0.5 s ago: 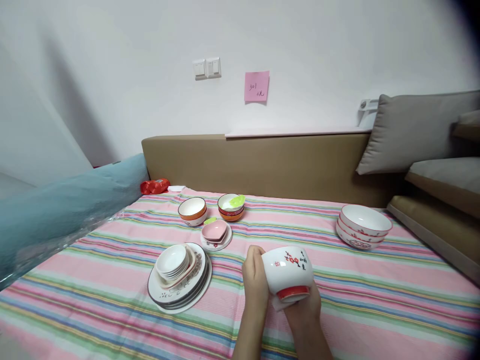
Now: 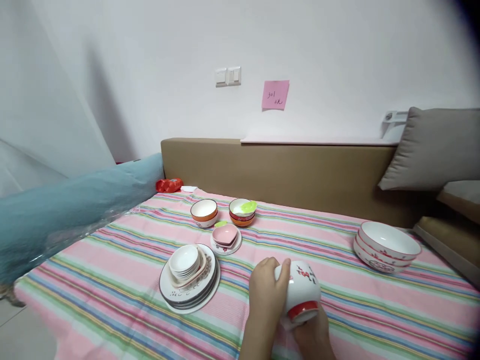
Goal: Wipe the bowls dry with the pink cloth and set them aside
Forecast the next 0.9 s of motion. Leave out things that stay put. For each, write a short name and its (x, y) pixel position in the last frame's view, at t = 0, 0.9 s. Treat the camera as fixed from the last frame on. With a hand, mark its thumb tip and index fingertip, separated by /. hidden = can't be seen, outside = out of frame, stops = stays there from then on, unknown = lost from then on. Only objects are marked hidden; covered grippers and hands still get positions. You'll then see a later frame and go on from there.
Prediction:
white bowl with red foot: (300, 289) (278, 291)
pale pink cloth: (293, 322) (283, 279)
left hand: (287, 261)/(283, 281) (271, 254)/(266, 280)
right hand: (305, 280)/(293, 273) (284, 279)/(279, 254)

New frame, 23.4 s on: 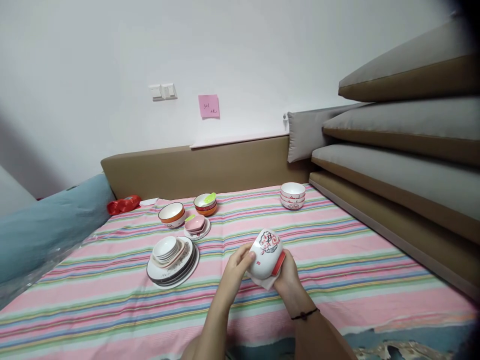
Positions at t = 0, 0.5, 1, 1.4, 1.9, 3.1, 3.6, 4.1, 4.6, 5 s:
white bowl with red foot: (265, 254) (259, 276) (255, 271) (254, 271) (266, 267) (256, 258) (245, 242) (234, 244) (243, 247) (242, 247)
pale pink cloth: (265, 282) (267, 245) (257, 244) (256, 256) (265, 239) (277, 271) (259, 269) (254, 261) (262, 252) (267, 262)
left hand: (256, 250)/(260, 245) (263, 268)/(265, 268) (258, 259)/(260, 259) (265, 275)/(261, 259) (277, 295)/(275, 277) (258, 273)/(258, 251) (254, 247)/(250, 238) (230, 240)/(230, 231) (250, 256)/(250, 249) (239, 251)/(238, 237)
right hand: (274, 245)/(269, 247) (268, 244)/(257, 241) (259, 246)/(245, 238) (260, 263)/(243, 251) (266, 241)/(252, 236) (269, 237)/(261, 241) (261, 247)/(255, 237) (254, 253)/(248, 236) (262, 244)/(255, 229) (269, 238)/(258, 235)

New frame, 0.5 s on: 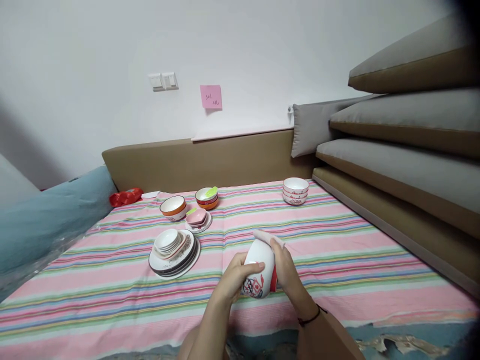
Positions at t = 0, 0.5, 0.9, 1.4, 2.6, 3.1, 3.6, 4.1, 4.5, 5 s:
white bowl with red foot: (259, 269) (256, 264) (255, 264) (268, 260) (257, 252) (246, 235) (235, 237) (245, 241) (243, 241) (229, 237)
pale pink cloth: (269, 239) (259, 237) (258, 250) (267, 233) (278, 265) (259, 262) (255, 254) (264, 246) (269, 256) (270, 258)
left hand: (265, 262)/(267, 262) (259, 252)/(262, 252) (266, 268)/(262, 253) (278, 288)/(276, 271) (259, 267)/(259, 245) (255, 240)/(251, 232) (231, 233)/(231, 225) (252, 249)/(251, 243) (241, 244)/(239, 230) (223, 235)/(219, 224)
right hand: (270, 238)/(258, 235) (261, 240)/(246, 232) (261, 257)/(244, 245) (267, 235)/(254, 230) (271, 231)/(262, 235) (262, 241)/(256, 231) (256, 246)/(249, 230) (264, 238)/(257, 223) (270, 232)/(259, 229) (277, 236)/(270, 236)

